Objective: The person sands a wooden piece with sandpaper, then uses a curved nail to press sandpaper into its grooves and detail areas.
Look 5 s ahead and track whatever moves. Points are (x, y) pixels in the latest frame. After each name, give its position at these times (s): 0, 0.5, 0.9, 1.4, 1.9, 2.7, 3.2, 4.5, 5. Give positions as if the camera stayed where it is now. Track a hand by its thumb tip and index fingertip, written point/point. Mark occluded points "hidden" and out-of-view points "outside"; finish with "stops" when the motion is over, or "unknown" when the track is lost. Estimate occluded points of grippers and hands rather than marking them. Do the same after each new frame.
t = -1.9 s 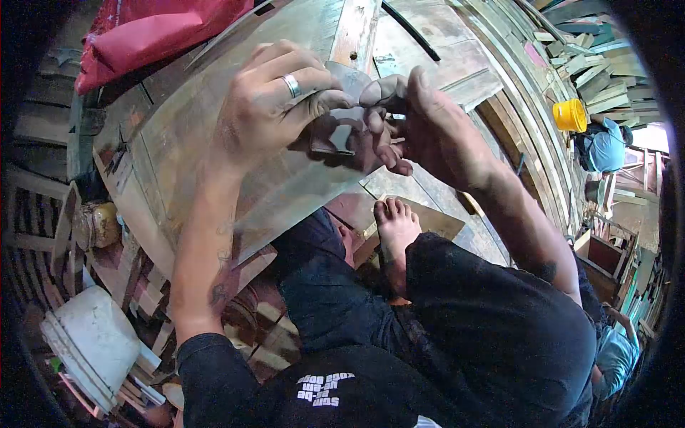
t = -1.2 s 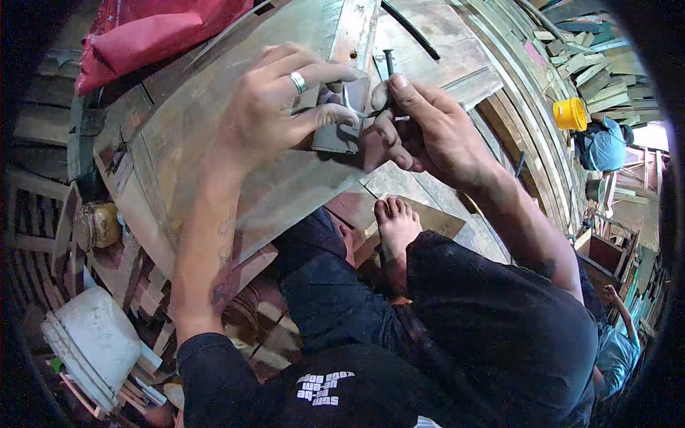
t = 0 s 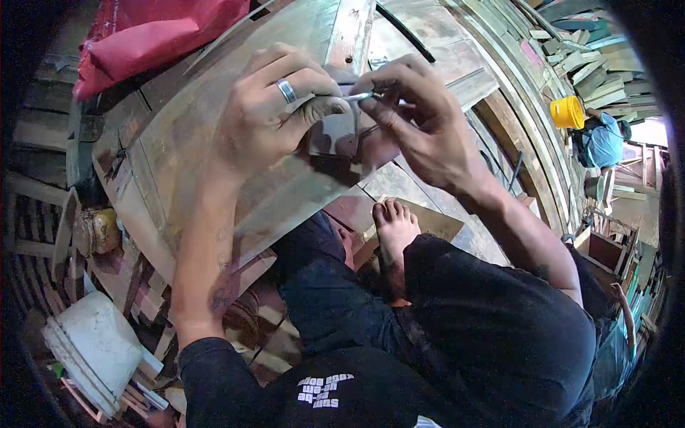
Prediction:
curved metal nail: (360, 96) (384, 68) (374, 81) (367, 81) (361, 83) (351, 81) (368, 80) hidden hidden
left hand: (337, 108)/(333, 93) (339, 127)/(340, 74) (332, 164)/(347, 61) (332, 157)/(342, 61) (333, 158)/(340, 57) (327, 153)/(326, 55) (330, 153)/(339, 57) (327, 157)/(340, 63) (326, 159)/(348, 63)
right hand: (370, 104)/(358, 85) (388, 68)/(374, 57) (380, 88)/(372, 74) (364, 89)/(363, 77) (361, 95)/(356, 79) (355, 94)/(353, 74) (360, 89)/(361, 75) (361, 126)/(334, 90) (364, 152)/(334, 131)

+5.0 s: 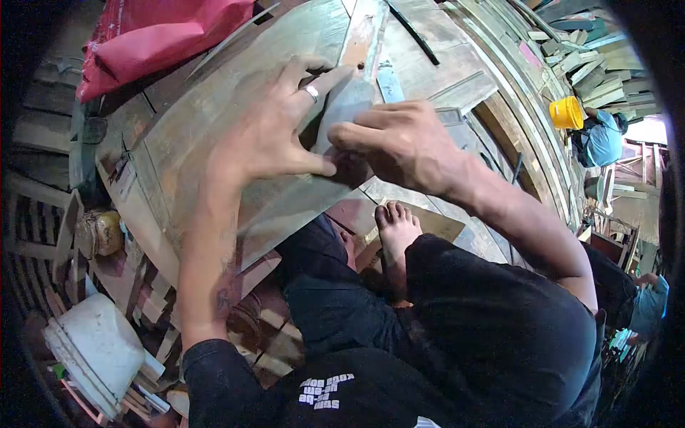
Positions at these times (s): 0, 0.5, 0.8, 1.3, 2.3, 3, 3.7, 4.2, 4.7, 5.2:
right hand: (368, 153)/(339, 133) (363, 137)/(345, 112) (369, 146)/(343, 111) (371, 135)/(356, 95) (364, 155)/(333, 116) (367, 139)/(338, 102) (366, 117)/(345, 88) (361, 155)/(344, 131) (363, 141)/(340, 123) (355, 137)/(332, 101)

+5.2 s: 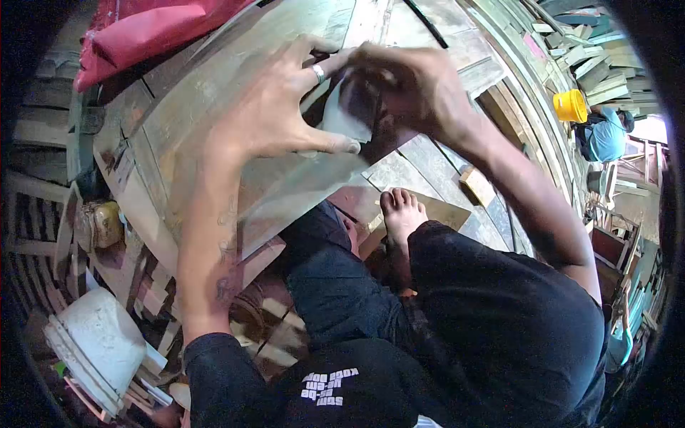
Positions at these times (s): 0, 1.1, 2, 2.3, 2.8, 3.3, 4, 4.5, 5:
right hand: (362, 119)/(339, 82) (378, 82)/(364, 62) (370, 122)/(351, 91) (368, 122)/(347, 96) (375, 100)/(349, 73) (375, 100)/(360, 70) (369, 129)/(350, 102) (371, 99)/(358, 76) (378, 90)/(364, 69)

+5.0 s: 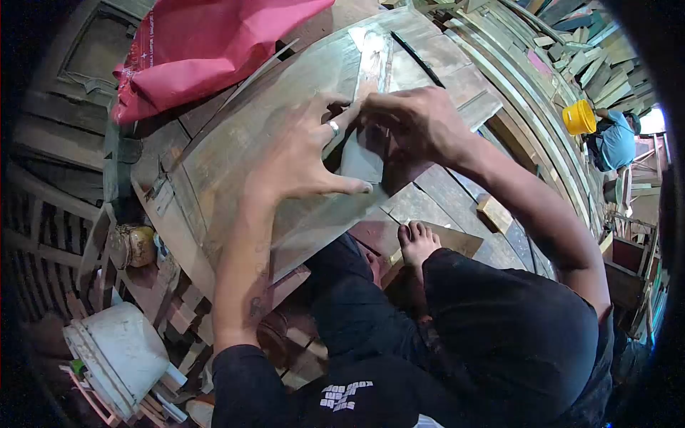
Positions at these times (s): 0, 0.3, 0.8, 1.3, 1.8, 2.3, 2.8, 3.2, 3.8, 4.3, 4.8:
curved metal nail: hidden hidden hidden hidden hidden hidden (399, 99) (379, 120) (367, 134) (369, 138) (380, 140)
left hand: (357, 189)/(365, 105) (358, 191)/(367, 107) (360, 188)/(367, 106) (358, 189)/(367, 106) (357, 186)/(365, 103) (352, 189)/(360, 106) (352, 182)/(364, 101) (373, 162)/(370, 103) (367, 154)/(369, 116) (339, 119)/(339, 113) (365, 147)/(366, 97)
right hand: (385, 135)/(371, 119) (386, 137)/(363, 103) (394, 140)/(382, 124) (388, 160)/(372, 144) (385, 157)/(371, 137) (396, 113)/(387, 97) (403, 89)/(400, 91) (389, 110)/(375, 136) (376, 121)/(362, 147) (388, 119)/(361, 128) (395, 105)/(378, 131)

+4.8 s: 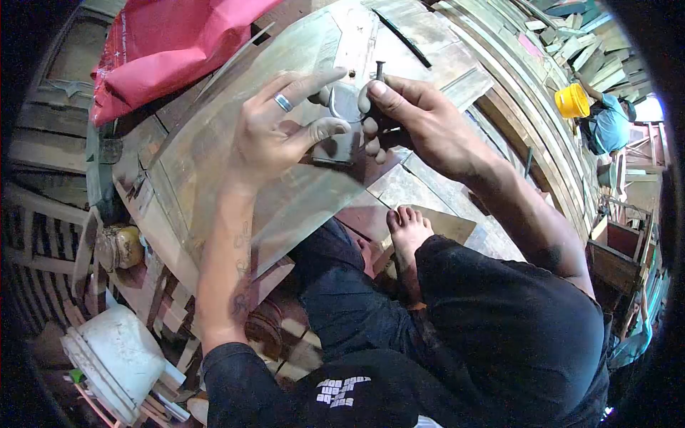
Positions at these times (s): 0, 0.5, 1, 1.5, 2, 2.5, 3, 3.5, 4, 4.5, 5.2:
curved metal nail: (359, 120) (356, 120) (368, 117) (368, 133) (372, 119) (363, 110) (348, 107) (360, 88) (357, 77) (348, 86) (351, 93)
left hand: (343, 128)/(341, 74) (342, 128)/(336, 82) (339, 129)/(339, 88) (336, 135)/(344, 122) (340, 135)/(353, 117) (343, 120)/(343, 76) (342, 125)/(338, 94) (336, 125)/(343, 104) (336, 117)/(346, 100) (335, 117)/(339, 81) (330, 112)/(333, 97)
right hand: (373, 81)/(356, 110) (371, 83)/(357, 112) (372, 80)/(361, 106) (364, 94)/(364, 110) (374, 92)/(370, 87) (369, 117)/(357, 100) (358, 132)/(348, 102) (372, 95)/(376, 73) (388, 81)/(380, 61) (394, 97)/(365, 69) (372, 106)/(365, 98)

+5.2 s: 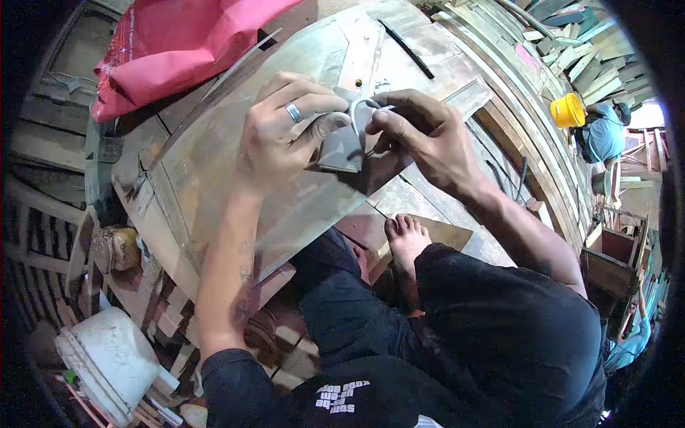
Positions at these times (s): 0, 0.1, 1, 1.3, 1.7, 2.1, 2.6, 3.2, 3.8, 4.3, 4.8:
curved metal nail: (359, 103) (358, 105) (368, 130) (366, 118) (349, 114) (361, 115) (362, 116) (356, 116) (358, 104) (355, 100) (366, 120)
left hand: (337, 121)/(341, 106) (339, 123)/(343, 108) (344, 131)/(351, 116) (346, 131)/(351, 112) (344, 130)/(344, 109) (342, 131)/(339, 116) (342, 129)/(344, 114) (346, 144)/(337, 94) (342, 173)/(340, 83) (346, 172)/(339, 85) (346, 174)/(345, 84)
right hand: (379, 116)/(371, 108) (375, 119)/(370, 113) (363, 139)/(353, 132) (361, 142)/(352, 144) (361, 144)/(355, 151) (370, 123)/(363, 123) (380, 112)/(370, 112) (367, 124)/(357, 110) (375, 130)/(362, 101) (382, 108)/(361, 88) (371, 122)/(352, 109)

